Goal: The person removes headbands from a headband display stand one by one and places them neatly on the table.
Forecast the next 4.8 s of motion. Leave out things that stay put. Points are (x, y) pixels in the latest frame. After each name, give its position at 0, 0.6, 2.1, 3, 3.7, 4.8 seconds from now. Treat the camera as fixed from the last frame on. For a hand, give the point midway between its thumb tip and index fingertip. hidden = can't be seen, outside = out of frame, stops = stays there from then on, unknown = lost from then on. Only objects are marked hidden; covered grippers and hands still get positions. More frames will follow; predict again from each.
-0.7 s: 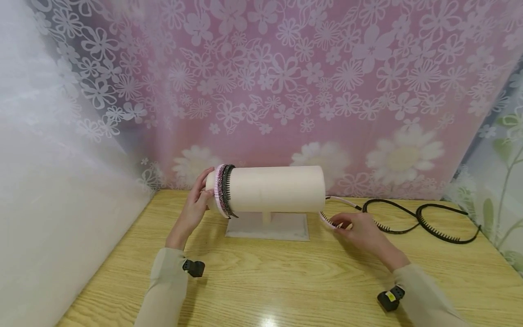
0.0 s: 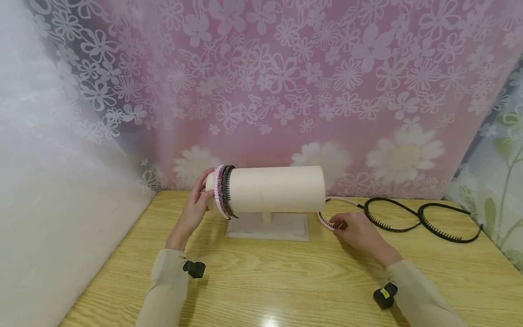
right hand: (336, 226) (343, 222) (320, 185) (296, 180) (276, 179) (248, 178)

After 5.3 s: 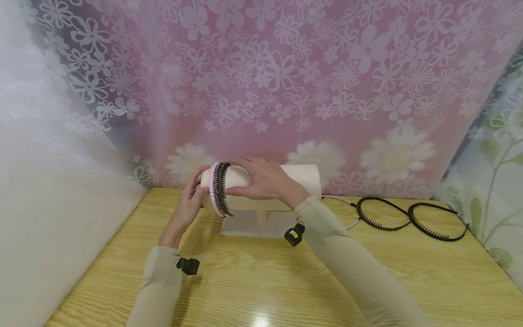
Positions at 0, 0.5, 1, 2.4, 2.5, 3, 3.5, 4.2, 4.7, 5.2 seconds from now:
black toothed headband: (224, 188) (223, 188) (223, 188) (230, 188) (231, 189) (236, 189) (242, 189) (249, 188) (256, 189) (264, 188)
right hand: (233, 176) (227, 176) (226, 177) (232, 178) (233, 179) (237, 180) (244, 180) (252, 180) (258, 181) (266, 181)

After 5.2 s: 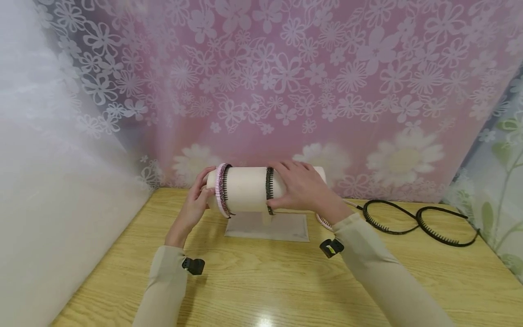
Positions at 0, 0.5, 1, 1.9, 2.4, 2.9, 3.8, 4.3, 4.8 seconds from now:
black toothed headband: (270, 190) (279, 190) (288, 190) (296, 190) (302, 190) (306, 190) (319, 189) (321, 184) (328, 183)
right hand: (272, 182) (280, 183) (289, 183) (299, 184) (305, 185) (309, 185) (320, 185) (329, 191) (338, 193)

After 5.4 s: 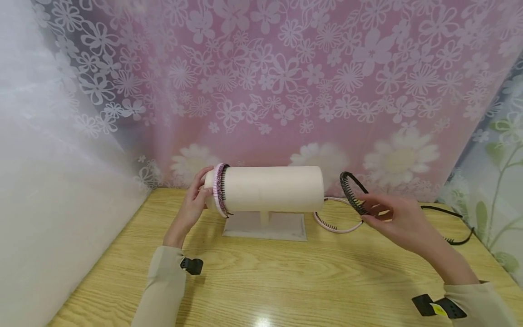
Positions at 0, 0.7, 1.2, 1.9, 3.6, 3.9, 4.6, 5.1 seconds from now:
black toothed headband: (356, 194) (386, 225) (404, 244) (430, 261) hidden (465, 271) stops
right hand: (363, 208) (386, 242) (406, 261) (432, 275) unknown

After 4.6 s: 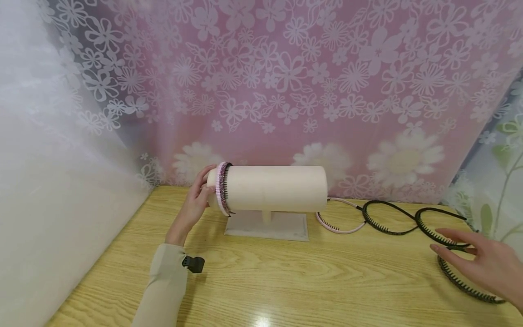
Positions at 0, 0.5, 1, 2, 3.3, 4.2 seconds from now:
right hand: (438, 238) (419, 220) (387, 202) (308, 186) (258, 173) (236, 173)

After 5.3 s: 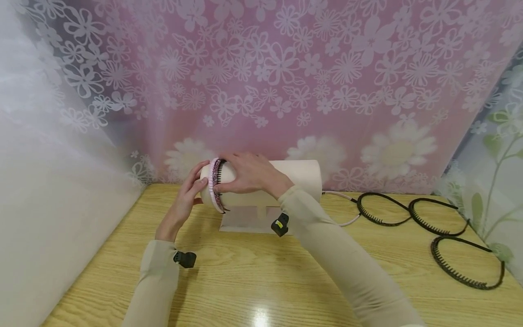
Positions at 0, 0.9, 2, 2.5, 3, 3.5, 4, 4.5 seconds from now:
purple patterned headband: (217, 184) (225, 184) (234, 184) (241, 185) (248, 185) (257, 185) (263, 185) (267, 185)
right hand: (223, 173) (227, 173) (233, 174) (243, 174) (249, 174) (258, 175) (264, 174) (267, 175)

